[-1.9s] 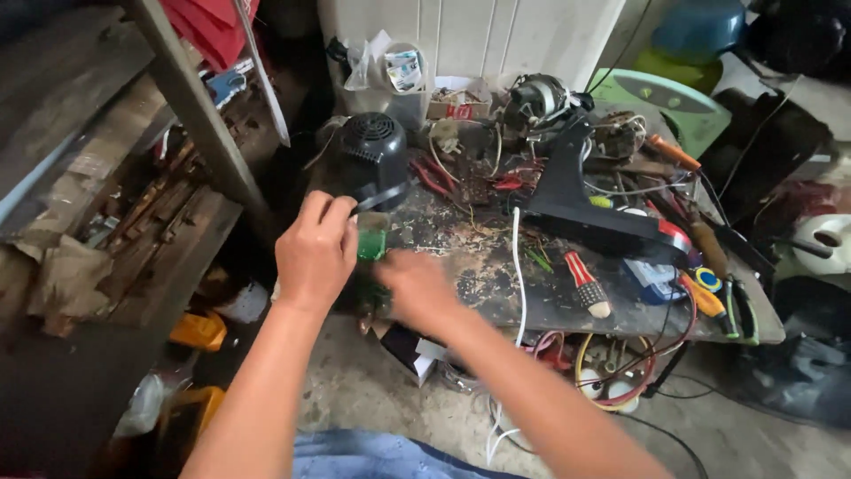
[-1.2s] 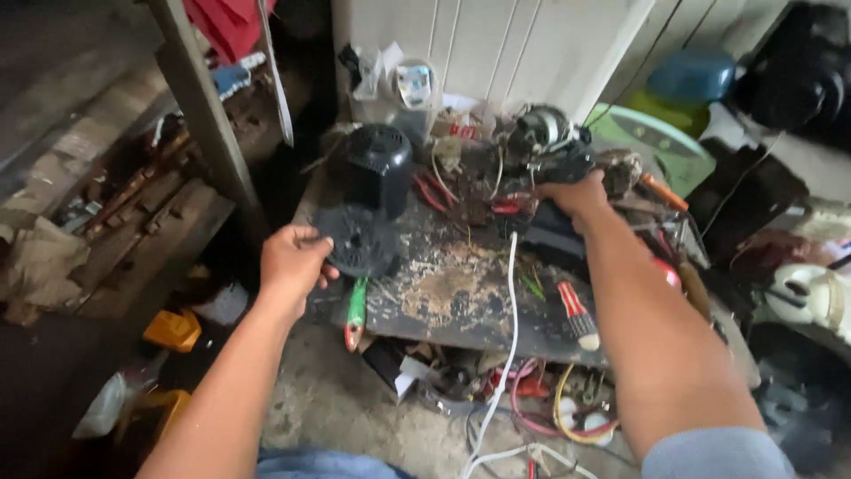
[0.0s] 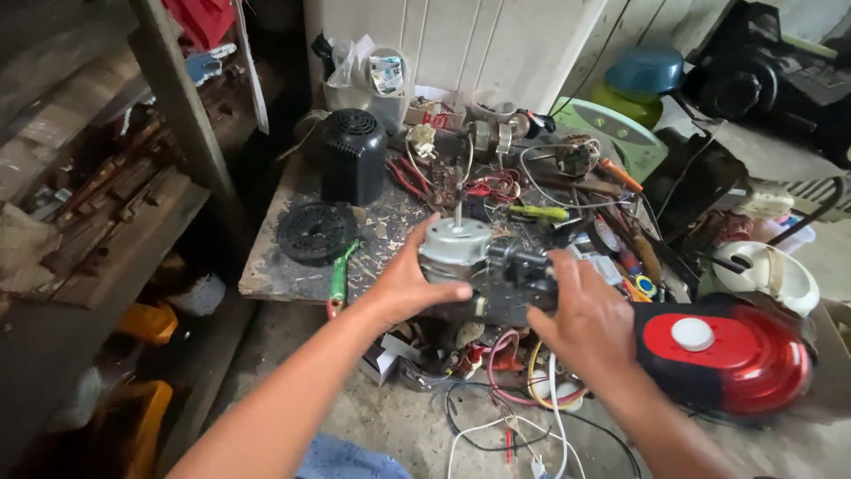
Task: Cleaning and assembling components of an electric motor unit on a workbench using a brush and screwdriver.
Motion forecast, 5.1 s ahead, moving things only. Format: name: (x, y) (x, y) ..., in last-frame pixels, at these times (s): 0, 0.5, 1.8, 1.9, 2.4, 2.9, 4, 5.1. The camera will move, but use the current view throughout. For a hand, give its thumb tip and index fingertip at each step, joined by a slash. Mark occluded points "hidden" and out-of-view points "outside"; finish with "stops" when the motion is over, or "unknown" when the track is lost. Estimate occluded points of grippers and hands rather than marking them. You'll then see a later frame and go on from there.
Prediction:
fan motor on black and red stand: (585, 306) (533, 323) (468, 309) (471, 311) (475, 300) (492, 310) (520, 300) (551, 294)
left hand: (476, 304)/(436, 223) (453, 318)/(444, 242) (439, 299)/(439, 223) (443, 297)/(445, 224) (449, 298)/(457, 228) (455, 305)/(462, 238) (461, 301)/(472, 234) (454, 302)/(454, 232)
right hand: (533, 309)/(554, 254) (505, 336)/(525, 293) (479, 351)/(495, 316) (480, 353)/(500, 317) (494, 326)/(500, 296) (504, 248)/(502, 259) (600, 342)/(603, 345) (529, 316)/(520, 310)

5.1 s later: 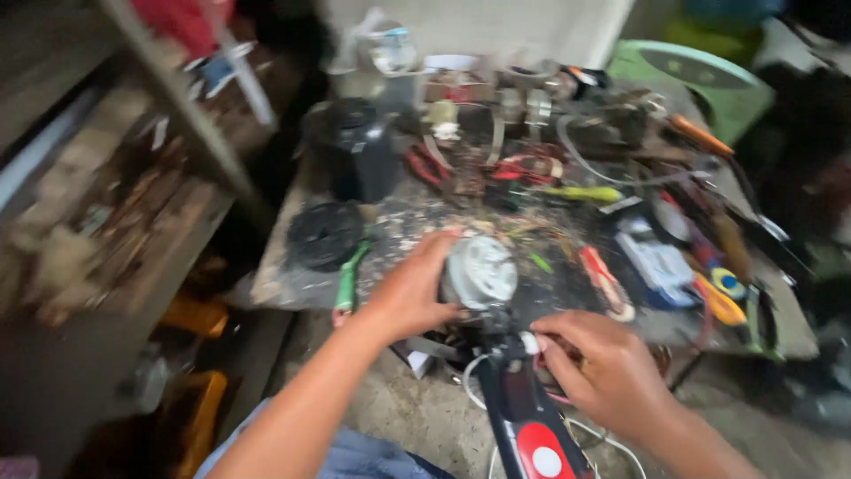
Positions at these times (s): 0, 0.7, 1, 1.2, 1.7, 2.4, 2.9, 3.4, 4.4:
round black vented motor cover: (324, 236) (310, 230) (322, 164) (532, 99) (571, 241) (494, 271) (484, 269) (484, 269) (413, 269)
fan motor on black and red stand: (512, 366) (469, 362) (486, 365) (488, 369) (514, 369) (503, 369) (507, 368) (517, 359) (476, 342)
left hand: (461, 314)/(461, 233) (450, 301)/(439, 265) (460, 313)/(457, 238) (456, 316)/(452, 237) (452, 313)/(451, 242) (450, 318)/(449, 247) (452, 315)/(451, 242) (499, 302)/(476, 233) (418, 299)/(398, 228)
right hand: (543, 341)/(533, 332) (349, 230)/(331, 223) (375, 176)/(360, 159) (580, 144)/(623, 75) (617, 263)/(612, 232) (534, 281)/(530, 262) (496, 282)/(502, 243) (496, 288)/(502, 250) (588, 260)/(588, 241)

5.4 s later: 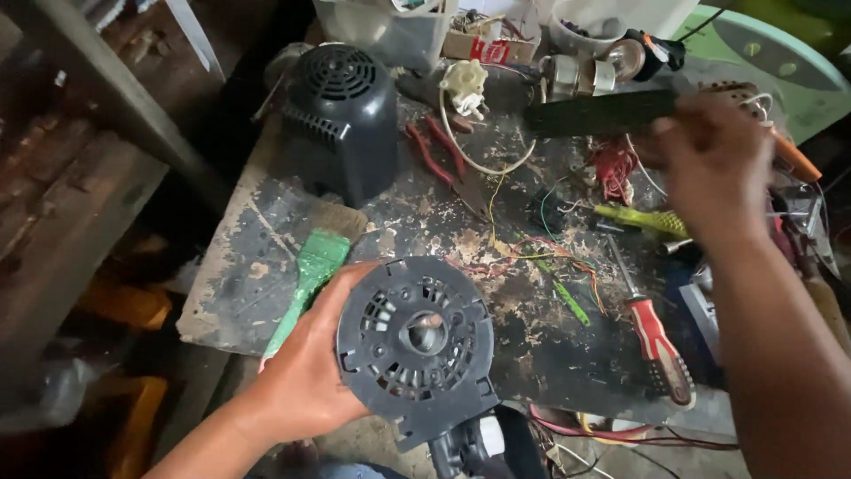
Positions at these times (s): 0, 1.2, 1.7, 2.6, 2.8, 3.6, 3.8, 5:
green circuit board: (605, 114) (784, 183) (577, 126) (519, 144) stops
tangle of red wire: (614, 166) (662, 187) hidden hidden (670, 189) stops
left hand: (420, 385)/(392, 258) (415, 387)/(386, 255) (414, 386)/(386, 261) (415, 389)/(387, 257) (420, 390)/(396, 263) (423, 394)/(401, 273) (424, 395)/(405, 273) (431, 402)/(404, 268)
right hand: (663, 128)/(676, 104) (806, 238)/(811, 241) (627, 160)/(629, 169) (600, 205)/(603, 193) (649, 245)/(638, 210) (662, 276)/(648, 297) (547, 397)/(539, 366) (606, 305)/(601, 298)

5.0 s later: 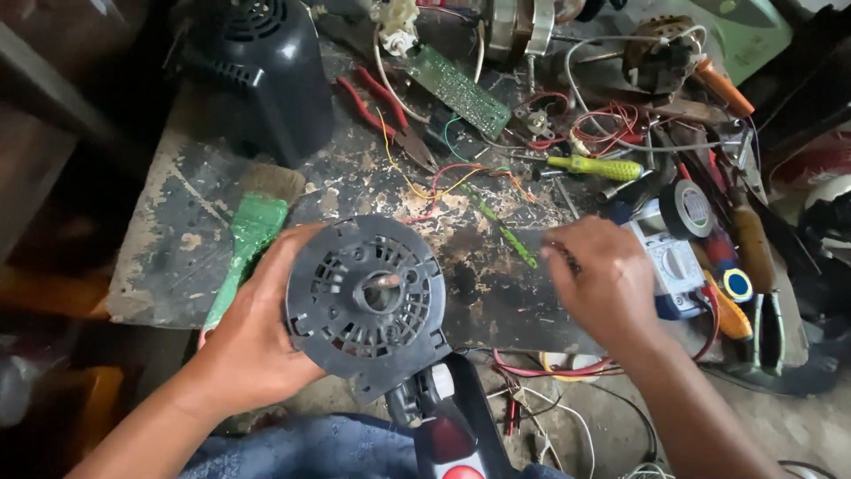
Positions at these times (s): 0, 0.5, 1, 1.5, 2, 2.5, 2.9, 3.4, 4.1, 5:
round black vented motor cover: (367, 299) (380, 296) (383, 292) (397, 289) (404, 291) (410, 292) (410, 293) (412, 297) (420, 292) (420, 282)
fan motor on black and red stand: (432, 397) (436, 396) (445, 393) (458, 391) (457, 388) (450, 407) (439, 421) (434, 433) (417, 427) (404, 447)
red and white screwdriver: hidden hidden (601, 272) (624, 259) stops
left hand: (373, 351)/(339, 222) (381, 334)/(352, 226) (385, 337)/(349, 219) (387, 332)/(367, 227) (391, 339)/(366, 227) (411, 340)/(372, 226) (401, 341)/(366, 199) (394, 347)/(393, 236) (402, 346)/(415, 252) (418, 344)/(392, 197)
right hand: (549, 247)/(544, 241) (537, 230)/(526, 221) (610, 297)/(610, 257) (626, 275)/(636, 265) (576, 249)/(569, 252) (477, 328)/(466, 321) (443, 334)/(437, 330) (445, 329)/(436, 318) (452, 339)/(444, 321) (465, 341)/(448, 298)

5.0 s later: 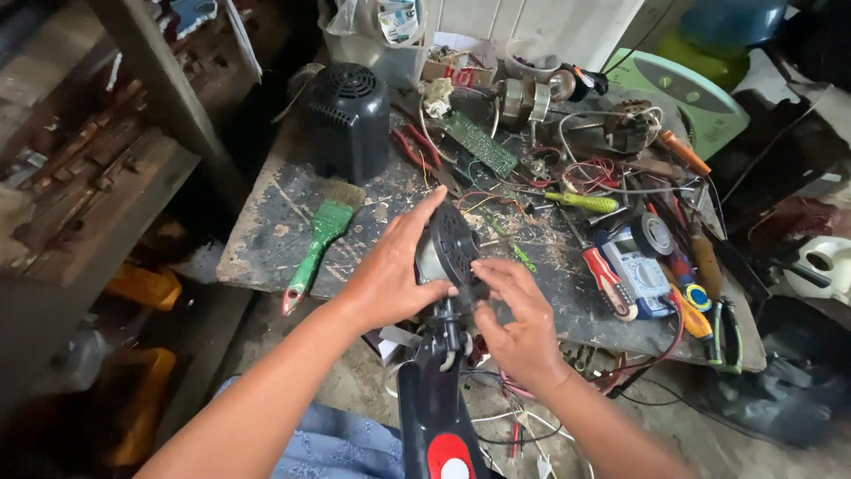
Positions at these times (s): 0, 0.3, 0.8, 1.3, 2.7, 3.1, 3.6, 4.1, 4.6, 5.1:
round black vented motor cover: (455, 250) (435, 235) (418, 233) (418, 234) (436, 255) (439, 258) (426, 257) (443, 254) (430, 250) (431, 252)
left hand: (452, 289)/(442, 189) (438, 275)/(412, 182) (419, 268)/(389, 179) (417, 269)/(388, 181) (422, 298)/(417, 199) (433, 284)/(419, 199) (427, 285)/(414, 202) (435, 294)/(414, 199) (421, 288)/(410, 195) (427, 287)/(418, 199)
right hand: (482, 302)/(472, 265) (469, 283)/(460, 251) (463, 272)/(439, 244) (459, 272)/(442, 246) (425, 312)/(453, 283) (444, 309)/(457, 285) (413, 327)/(444, 283) (467, 305)/(470, 274) (421, 316)/(446, 279) (430, 325)/(449, 288)

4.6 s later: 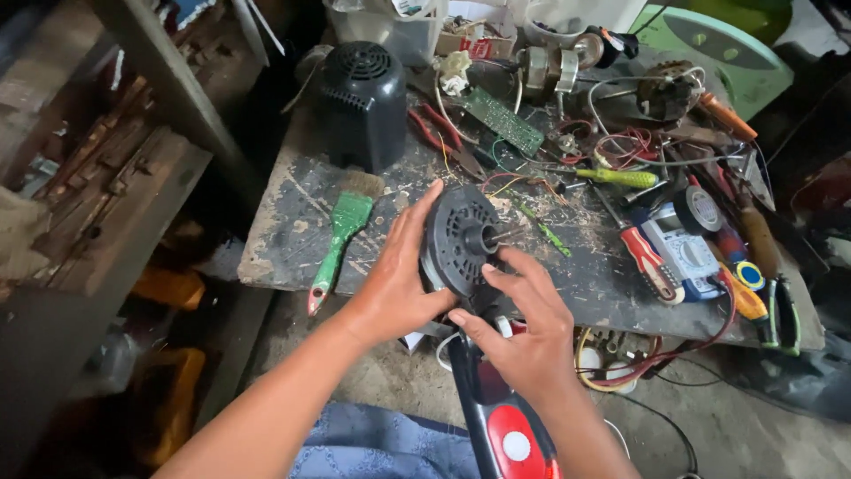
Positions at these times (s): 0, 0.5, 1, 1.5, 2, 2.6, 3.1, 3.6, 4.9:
fan motor on black and red stand: (479, 349) (488, 355) (493, 356) (502, 359) (495, 356) (502, 362) stops
red and white screwdriver: (644, 253) (644, 253) (644, 253) (644, 253) (643, 257) (706, 250) (649, 250) (645, 247) (639, 258)
left hand: (456, 284)/(439, 184) (463, 283)/(450, 188) (454, 294)/(455, 218) (457, 290)/(461, 224) stops
right hand: (458, 313)/(484, 274) (470, 324)/(487, 283) (495, 276)/(495, 281) (502, 270)/(509, 284) (645, 284)/(665, 265) (756, 252)/(786, 217) (686, 251)/(708, 216) (683, 248)/(704, 216) (670, 280)/(673, 230)

